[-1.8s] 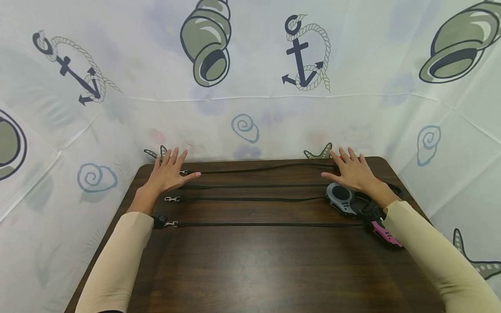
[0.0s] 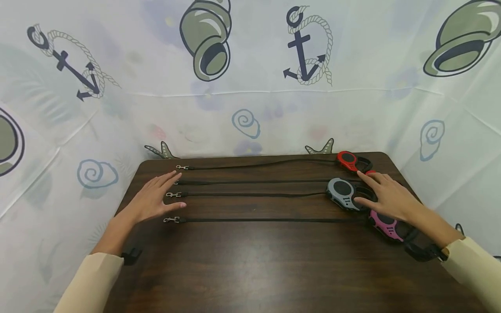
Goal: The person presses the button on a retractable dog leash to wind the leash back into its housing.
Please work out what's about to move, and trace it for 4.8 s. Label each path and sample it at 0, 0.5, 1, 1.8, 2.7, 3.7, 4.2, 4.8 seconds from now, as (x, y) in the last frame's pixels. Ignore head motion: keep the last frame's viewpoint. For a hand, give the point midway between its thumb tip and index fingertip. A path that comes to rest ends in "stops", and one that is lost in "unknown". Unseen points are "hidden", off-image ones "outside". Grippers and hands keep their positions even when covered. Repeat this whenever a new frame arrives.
pink retractable dog leash: (386, 224) (386, 224) (386, 224) (386, 224) (382, 221) (386, 218) (386, 212) (385, 200)
left hand: (177, 189) (176, 205) (175, 217) (176, 222) (175, 222) (172, 218) (169, 214) (164, 202)
right hand: (350, 186) (362, 204) (374, 218) (377, 231) (379, 230) (383, 222) (382, 213) (382, 196)

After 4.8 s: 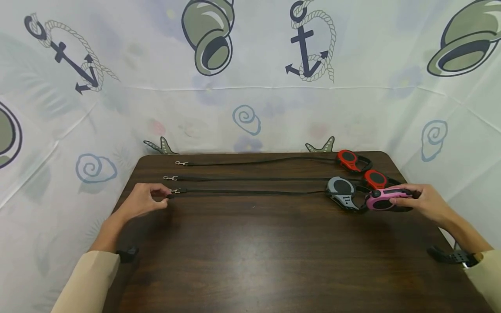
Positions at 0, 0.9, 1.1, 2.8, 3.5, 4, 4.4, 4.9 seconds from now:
pink retractable dog leash: (387, 199) (372, 179) (370, 178) (372, 173) (369, 174) (364, 175) (359, 175) (354, 174)
left hand: (163, 198) (154, 185) (153, 184) (155, 178) (161, 176) (165, 175) (170, 174) (174, 174)
right hand: (382, 195) (367, 174) (367, 171) unknown

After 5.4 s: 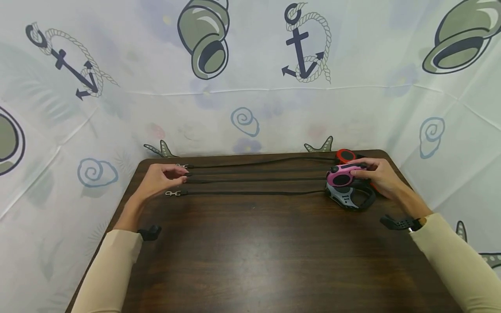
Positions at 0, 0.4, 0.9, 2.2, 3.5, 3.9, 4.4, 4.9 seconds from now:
pink retractable dog leash: (344, 176) (336, 176) (327, 177) (304, 181) (285, 184) (278, 185) (273, 187) (270, 188)
left hand: (181, 176) (186, 177) (194, 177) (211, 179) (226, 183) (232, 184) (238, 185) (243, 186)
right hand: (343, 168) (335, 169) (326, 169) (302, 174) (282, 177) (276, 178) (271, 180) (267, 180)

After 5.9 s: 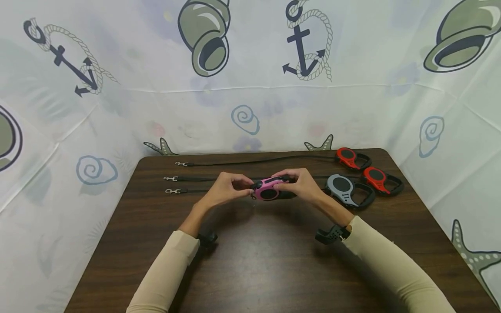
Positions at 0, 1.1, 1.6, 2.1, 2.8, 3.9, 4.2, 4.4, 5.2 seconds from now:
pink retractable dog leash: (271, 189) (270, 208) (273, 211) (274, 215) stops
left hand: (246, 190) (250, 207) (252, 210) (253, 213) (254, 212) (228, 196) (217, 195) (210, 193) (189, 189)
right hand: (267, 182) (266, 197) (269, 202) (272, 206) (275, 207) (303, 201) (312, 200) (319, 199) (341, 198)

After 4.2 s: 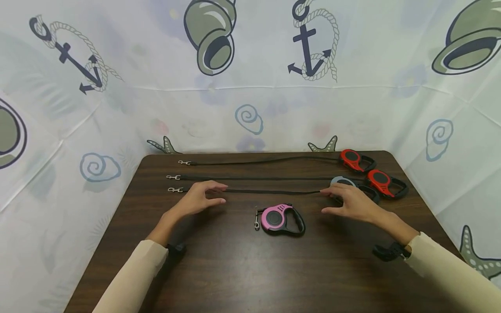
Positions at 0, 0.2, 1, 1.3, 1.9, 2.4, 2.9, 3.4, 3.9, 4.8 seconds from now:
left hand: (220, 194) (213, 193) (192, 188) (187, 188) (185, 188) (183, 189) (181, 189) (180, 189) (179, 186) (175, 188)
right hand: (315, 202) (322, 200) (344, 201) (345, 202) (343, 200) (342, 199) (343, 199) (344, 198) (345, 196) (349, 181)

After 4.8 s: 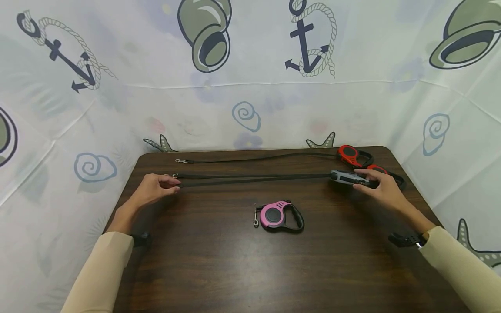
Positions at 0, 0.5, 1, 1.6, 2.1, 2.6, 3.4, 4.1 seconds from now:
gray retractable dog leash: (349, 178) (350, 174) (350, 180) (350, 182) (350, 183) (347, 182) (339, 183) (332, 183)
left hand: (173, 187) (172, 189) (170, 188) (169, 186) (166, 186) (169, 185) (174, 183) (182, 182)
right hand: (347, 178) (351, 172) (354, 169) (356, 170) (355, 172) (351, 170) (341, 174) (335, 174)

